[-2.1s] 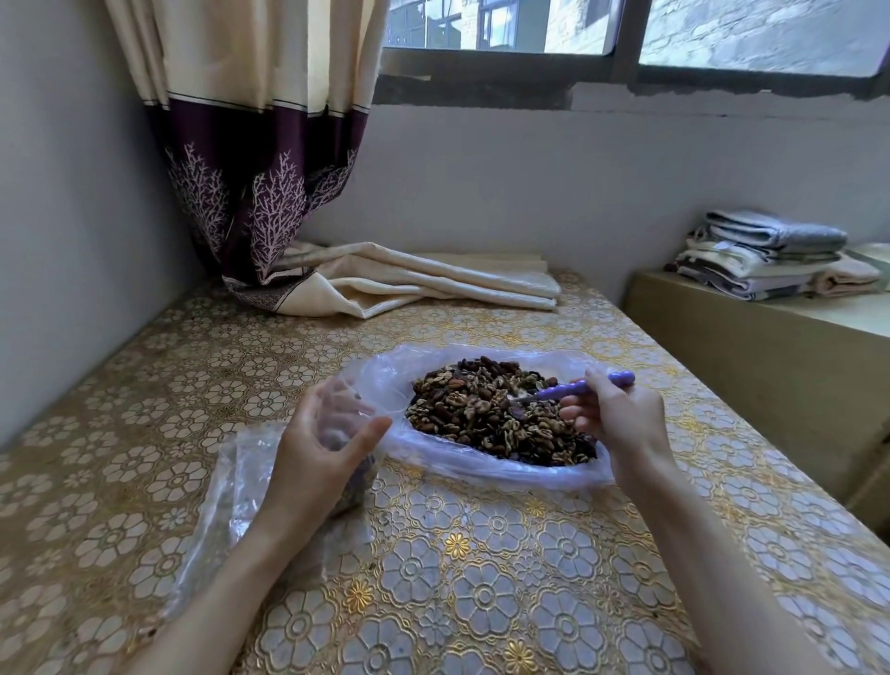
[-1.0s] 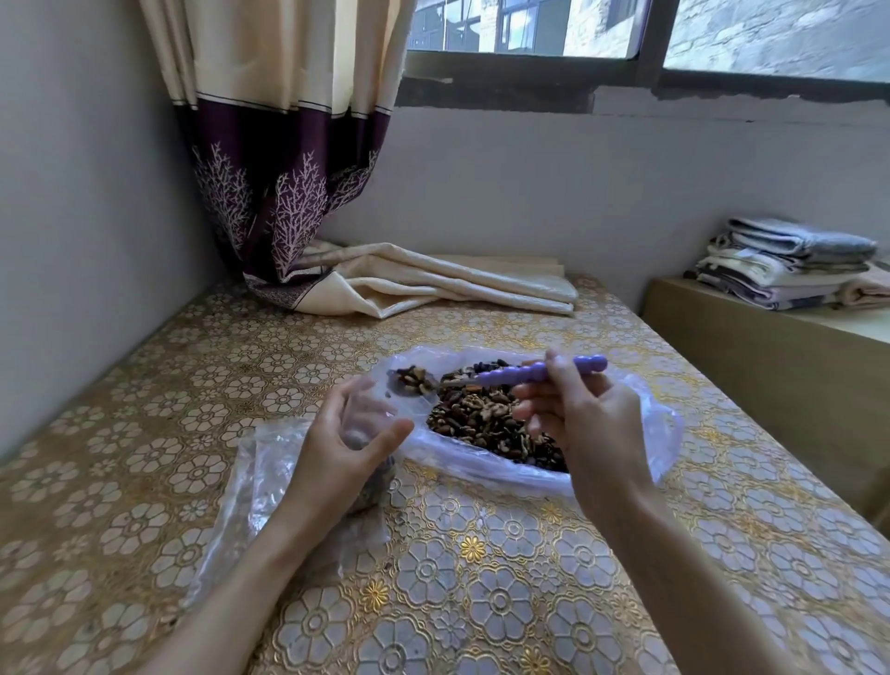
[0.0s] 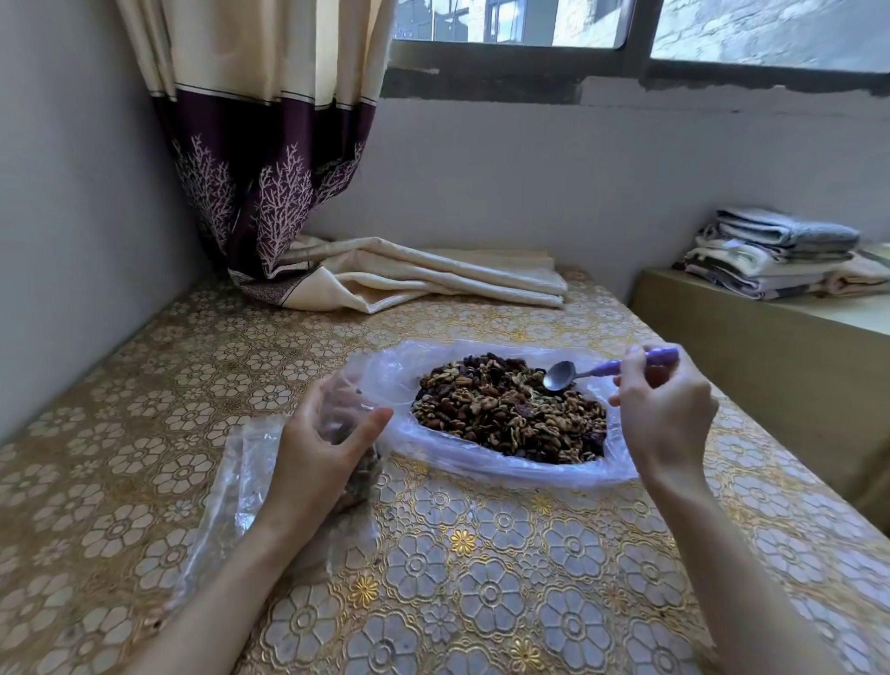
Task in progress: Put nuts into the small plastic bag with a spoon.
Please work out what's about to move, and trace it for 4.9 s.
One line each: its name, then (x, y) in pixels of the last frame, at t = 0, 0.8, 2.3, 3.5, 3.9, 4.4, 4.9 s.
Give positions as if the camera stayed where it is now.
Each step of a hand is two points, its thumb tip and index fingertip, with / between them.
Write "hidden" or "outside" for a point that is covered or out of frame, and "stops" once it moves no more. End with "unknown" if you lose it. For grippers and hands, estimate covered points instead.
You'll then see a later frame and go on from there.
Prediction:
metal spoon with purple handle: (608, 369) (563, 389) (492, 357) (552, 388) (567, 383) (533, 358) (474, 385)
small clear zip bag of nuts: (350, 438) (351, 438) (357, 437) (382, 431) (382, 436) (381, 427) (376, 433)
left hand: (389, 412)/(358, 372) (389, 411)/(361, 367) (391, 417)/(366, 379) (415, 468)/(381, 388) (403, 457)/(379, 387) (404, 443)/(374, 389) (405, 442)/(372, 401)
right hand: (638, 340)/(625, 358) (600, 369)/(573, 392) (545, 349)/(524, 347) (581, 372)/(553, 393) (598, 373)/(580, 382) (589, 344)/(565, 359) (512, 372)/(494, 376)

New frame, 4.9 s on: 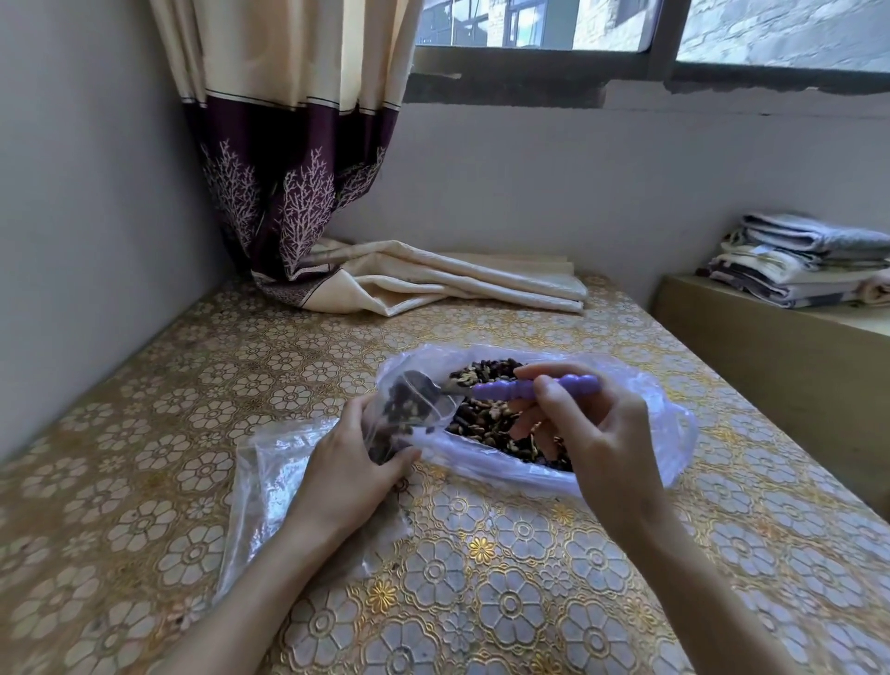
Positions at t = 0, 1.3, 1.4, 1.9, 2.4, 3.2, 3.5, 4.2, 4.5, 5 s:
metal spoon with purple handle: (496, 390) (600, 381) (587, 385) (563, 390) (572, 365) (539, 363) (592, 381) (596, 400) (588, 397) (559, 375)
left hand: (424, 446)/(392, 403) (423, 453)/(391, 402) (424, 454)/(390, 402) (425, 454)/(393, 402) (425, 453)/(393, 408) (420, 449)/(382, 418) (421, 449)/(382, 426) (422, 452)/(384, 414) (412, 459)/(384, 409) (410, 441)/(372, 404)
right hand: (536, 378)/(517, 381) (614, 363)/(596, 377) (607, 365)/(586, 384) (596, 379)/(573, 396) (617, 361)/(592, 371) (591, 354)/(570, 355) (611, 368)/(600, 379) (640, 379)/(615, 401) (638, 377)/(610, 398) (623, 352)/(591, 375)

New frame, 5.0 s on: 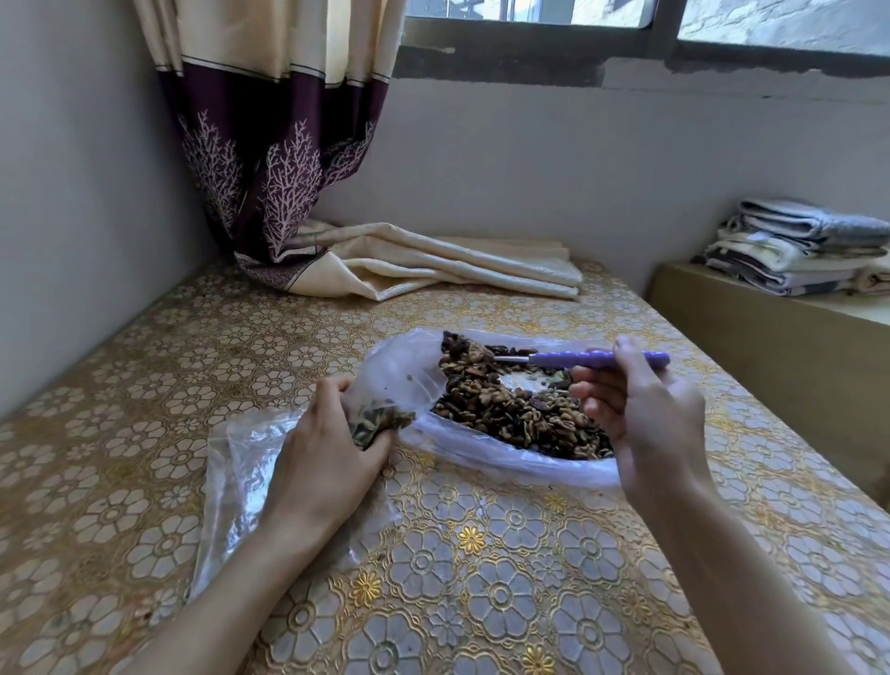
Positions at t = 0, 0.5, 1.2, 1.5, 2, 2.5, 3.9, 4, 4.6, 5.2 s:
metal spoon with purple handle: (553, 359) (460, 381) (601, 370) (589, 383) (583, 385) (573, 362) (596, 363) (606, 367) (575, 356) (575, 369)
left hand: (398, 428)/(358, 390) (409, 436)/(362, 390) (404, 434)/(362, 391) (403, 434)/(361, 394) (402, 433)/(361, 395) (398, 428)/(360, 398) (410, 473)/(373, 375) (403, 468)/(375, 378) (399, 457)/(379, 389) (394, 442)/(357, 386)
right hand: (621, 335)/(587, 359) (505, 379)/(484, 369) (632, 349)/(618, 362) (624, 364)/(602, 382) (631, 367)/(602, 389) (635, 340)/(607, 361) (644, 338)/(619, 353) (646, 340)/(622, 365) (589, 337)/(569, 354) (613, 362)/(594, 373)

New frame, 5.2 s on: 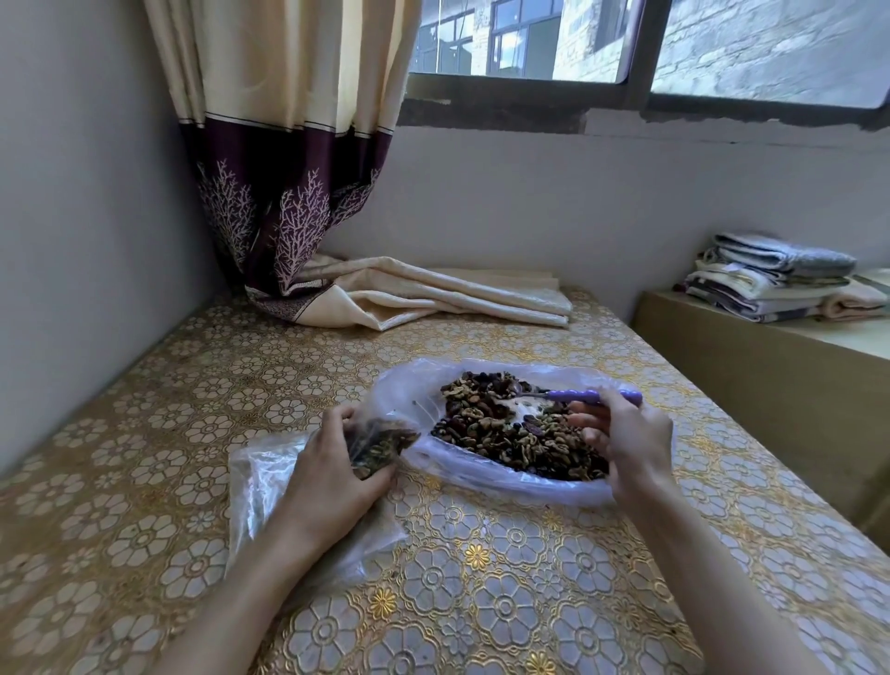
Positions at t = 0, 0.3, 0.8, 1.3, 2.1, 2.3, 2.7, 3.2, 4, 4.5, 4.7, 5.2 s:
metal spoon with purple handle: (567, 395) (559, 379) (434, 386) (538, 358) (551, 409) (562, 401) (528, 366) (420, 376) (570, 377) (541, 404) (537, 407) (565, 392)
small clear zip bag of nuts: (378, 444) (365, 438) (362, 435) (353, 433) (356, 434) (358, 435) (360, 437) (354, 430) (340, 430) (361, 440) (378, 442) (384, 442)
left hand: (402, 466)/(368, 413) (389, 452)/(354, 414) (390, 448)/(356, 409) (385, 444)/(349, 401) (383, 446)/(357, 410) (386, 447)/(357, 407) (389, 450)/(358, 404) (395, 451)/(351, 393) (370, 413)/(352, 401) (400, 441)/(368, 392) (415, 483)/(382, 403) (418, 491)/(375, 389)
right hand: (601, 388)/(584, 399) (604, 373)/(583, 381) (472, 370)/(454, 375) (583, 347)/(564, 352) (581, 397)/(564, 405) (598, 390)/(581, 402) (580, 351)/(558, 363) (457, 362)/(438, 359) (602, 363)/(591, 368) (570, 385)/(549, 405) (570, 387)/(553, 403) (605, 370)/(576, 394)

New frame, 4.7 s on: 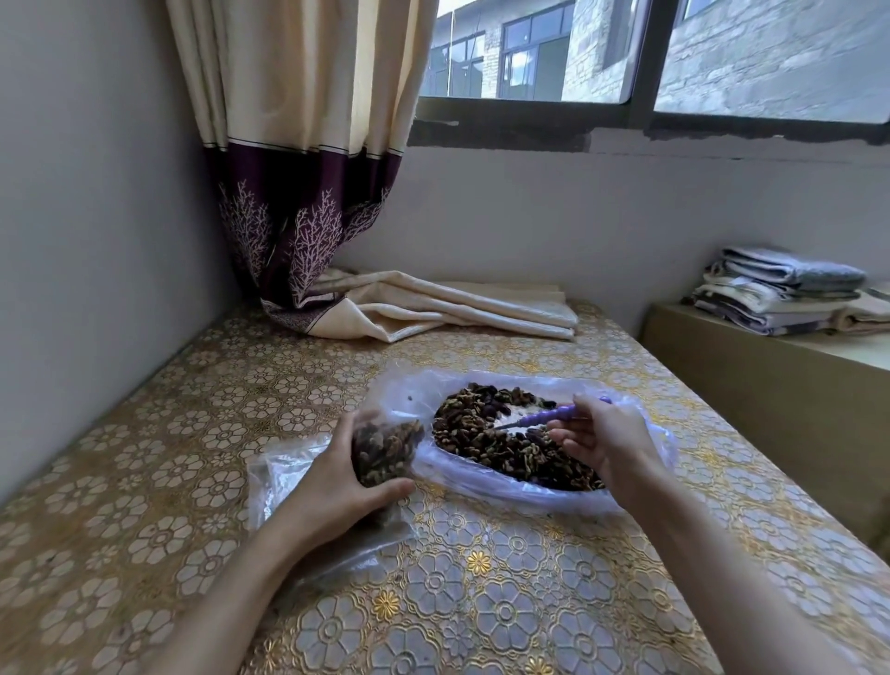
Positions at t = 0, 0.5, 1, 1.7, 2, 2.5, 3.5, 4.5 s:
metal spoon with purple handle: (540, 418) (566, 403) (511, 362) (516, 352) (581, 388) (563, 411) (530, 362) (489, 307)
small clear zip bag of nuts: (384, 450) (391, 450) (390, 448) (375, 440) (373, 441) (374, 438) (381, 441) (359, 434)
left hand: (419, 490)/(389, 412) (422, 498)/(382, 399) (424, 493)/(382, 398) (405, 471)/(370, 403) (401, 471)/(369, 405) (401, 471)/(370, 408) (409, 473)/(375, 405) (397, 441)/(363, 404)
right hand: (572, 398)/(555, 414) (605, 382)/(575, 405) (567, 327)/(544, 353) (564, 338)/(544, 342) (619, 372)/(603, 379) (602, 392)/(584, 404) (577, 342)/(561, 356) (540, 267)/(520, 292)

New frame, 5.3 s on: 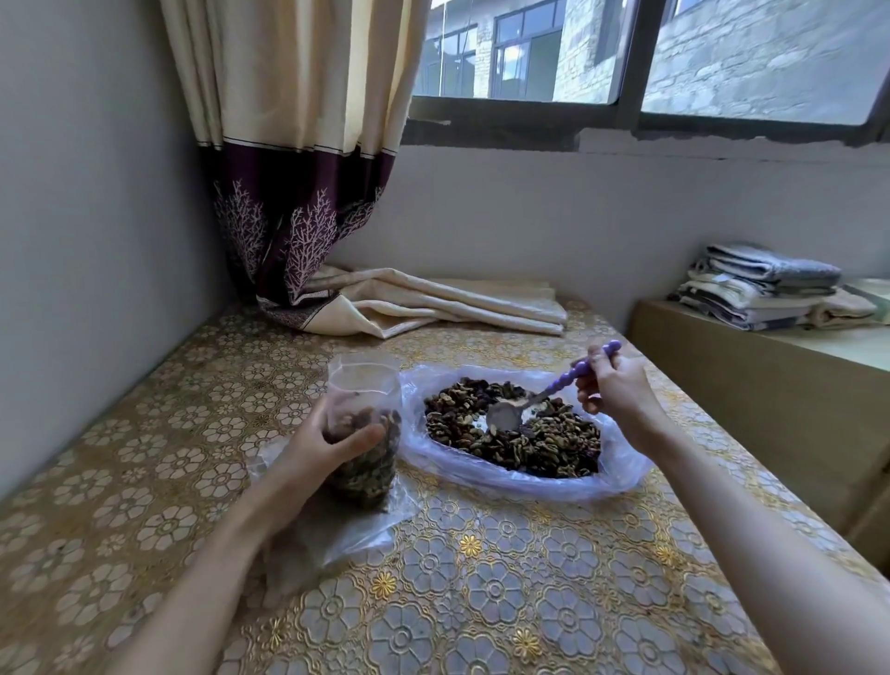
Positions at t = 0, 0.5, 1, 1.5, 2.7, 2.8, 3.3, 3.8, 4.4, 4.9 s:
metal spoon with purple handle: (556, 385) (550, 379) (545, 389) (537, 401) (417, 326) (420, 320) (544, 356) (542, 398) (524, 411) (537, 372)
small clear zip bag of nuts: (363, 431) (349, 419) stops
left hand: (386, 440)/(376, 391) (363, 441)/(356, 389) (390, 442)/(362, 399) (392, 454)/(364, 401) (389, 434)/(347, 398) stops
right hand: (591, 345)/(572, 368) (577, 335)/(566, 359) (575, 347)/(562, 373) (573, 362)/(559, 387) (447, 274)/(432, 318) (447, 271)/(432, 313) (590, 321)/(573, 342) (573, 365)/(561, 387) (563, 394)/(547, 407) (585, 353)/(564, 370)

